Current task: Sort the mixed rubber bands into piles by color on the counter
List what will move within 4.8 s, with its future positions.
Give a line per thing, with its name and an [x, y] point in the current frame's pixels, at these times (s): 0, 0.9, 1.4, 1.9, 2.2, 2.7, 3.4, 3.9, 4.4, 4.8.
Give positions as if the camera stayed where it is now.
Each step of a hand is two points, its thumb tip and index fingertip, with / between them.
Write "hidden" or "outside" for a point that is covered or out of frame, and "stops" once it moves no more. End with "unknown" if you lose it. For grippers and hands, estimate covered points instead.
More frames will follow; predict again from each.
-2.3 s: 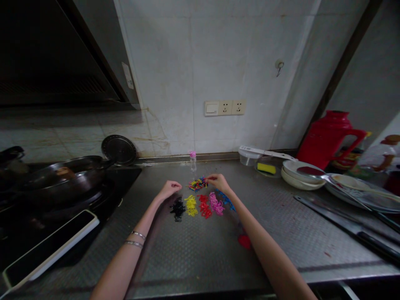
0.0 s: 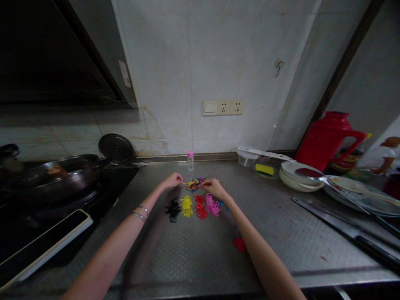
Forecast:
yellow rubber band: [184, 182] [186, 197] hidden hidden hidden hidden hidden hidden hidden hidden
red rubber band: hidden hidden hidden [204, 184] [194, 191] [191, 190] hidden hidden hidden hidden
pink rubber band: hidden hidden hidden hidden hidden hidden [187, 184] [186, 184] [207, 193] [209, 196]
left hand: [183, 183]/[183, 184] [187, 197]/[187, 199] [177, 189]/[178, 190] [176, 189]/[177, 191] [177, 189]/[178, 191] [178, 189]/[179, 190] [188, 184]/[188, 184] [186, 182]/[186, 183] [207, 193]/[208, 194] [207, 197]/[209, 195]
right hand: [204, 187]/[200, 187] [208, 186]/[203, 186] [204, 188]/[206, 188] [205, 187]/[206, 188] [196, 192]/[195, 192] [192, 191]/[193, 192] [205, 182]/[205, 183] [207, 181]/[207, 184] [210, 180]/[210, 182] [210, 180]/[210, 182]

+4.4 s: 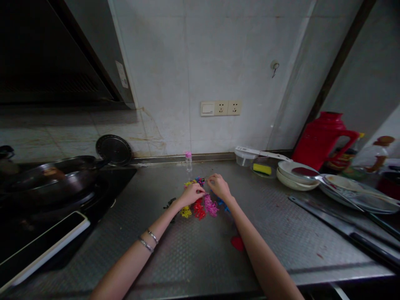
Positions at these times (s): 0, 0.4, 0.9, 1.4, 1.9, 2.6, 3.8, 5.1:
blue rubber band: hidden hidden hidden hidden [201, 178] [202, 174] [192, 189] [209, 183]
left hand: [205, 193]/[206, 194] [205, 197]/[207, 196] [175, 184]/[176, 185] [174, 186]/[175, 186] [174, 186]/[175, 187] [174, 186]/[176, 187] [189, 189]/[191, 189] [208, 184]/[208, 184]
right hand: [208, 181]/[208, 183] [209, 181]/[209, 183] [208, 182]/[209, 185] [206, 183]/[205, 182] [202, 180]/[201, 180] [203, 176]/[202, 176] [198, 192]/[195, 192] [225, 176]/[224, 171]

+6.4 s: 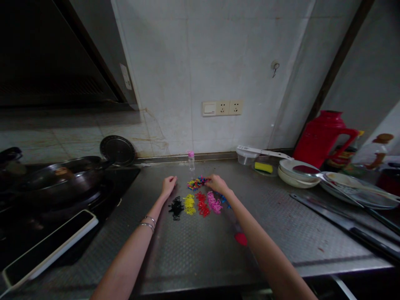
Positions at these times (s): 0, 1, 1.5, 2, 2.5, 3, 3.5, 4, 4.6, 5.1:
black rubber band: hidden [206, 181] [199, 185] [175, 204] hidden hidden hidden hidden hidden hidden
pink rubber band: hidden hidden hidden hidden hidden hidden hidden [190, 184] [187, 183] [181, 182]
left hand: [176, 177]/[178, 181] [176, 177]/[178, 181] [177, 177]/[178, 181] [177, 178]/[177, 183] [177, 178]/[177, 183] [181, 182]/[183, 182] [187, 185]/[188, 185] [187, 185]/[190, 185] [185, 184]/[186, 185] [182, 183]/[182, 184]
right hand: [206, 184]/[204, 179] [207, 183]/[206, 179] [198, 185]/[197, 181] [176, 208]/[173, 202] [188, 204]/[185, 194] [218, 193]/[216, 191] stops

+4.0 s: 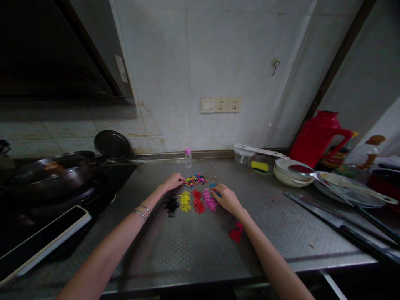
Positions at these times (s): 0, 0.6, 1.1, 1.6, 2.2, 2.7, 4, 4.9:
pink rubber band: [186, 182] [183, 180] [178, 179] [205, 190] hidden hidden hidden hidden
left hand: [183, 182]/[186, 183] [181, 181]/[182, 182] [178, 180]/[178, 181] [203, 190]/[204, 191] [186, 182]/[187, 184] [173, 184]/[174, 186] [171, 183]/[173, 184] [169, 184]/[171, 186]
right hand: [213, 192]/[211, 190] [213, 192]/[211, 190] [214, 191]/[212, 189] [217, 189]/[215, 188] [218, 190]/[215, 188] [219, 191]/[215, 189] [208, 183]/[204, 178] [206, 184]/[201, 177]

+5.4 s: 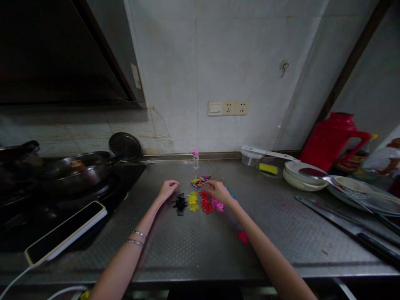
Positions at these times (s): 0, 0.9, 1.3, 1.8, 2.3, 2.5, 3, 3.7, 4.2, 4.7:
red rubber band: hidden [192, 181] [192, 181] [202, 189] hidden hidden hidden hidden hidden hidden
black rubber band: hidden hidden hidden hidden hidden hidden [211, 182] [211, 179] [186, 190] [185, 195]
left hand: [178, 184]/[180, 186] [190, 184]/[192, 183] [191, 183]/[191, 184] [200, 191]/[202, 193] [194, 186]/[196, 185] [187, 182]/[189, 182] [180, 181]/[182, 180] stops
right hand: [210, 189]/[204, 184] [215, 186]/[210, 181] [215, 186]/[210, 181] [219, 181]/[214, 179] [217, 183]/[213, 180] [215, 183]/[212, 182] [214, 184]/[211, 183] [213, 180]/[211, 181] [190, 190]/[188, 191] [190, 193]/[188, 192]

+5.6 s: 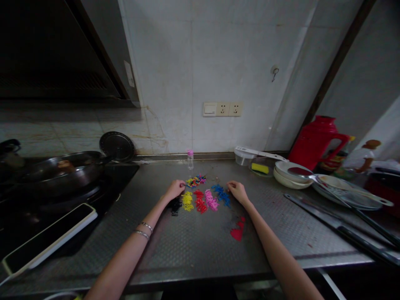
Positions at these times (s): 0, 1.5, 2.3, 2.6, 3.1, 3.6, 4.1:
blue rubber band: [186, 184] [208, 182] hidden hidden hidden hidden hidden
left hand: [185, 187]/[187, 186] [207, 183]/[208, 185] [183, 171]/[183, 176] [178, 173]/[179, 179] stops
right hand: [229, 185]/[227, 186] [227, 187]/[224, 189] [226, 188]/[224, 189] [226, 188]/[223, 189] [220, 187]/[216, 185] [195, 187]/[193, 187] [199, 184]/[196, 184]

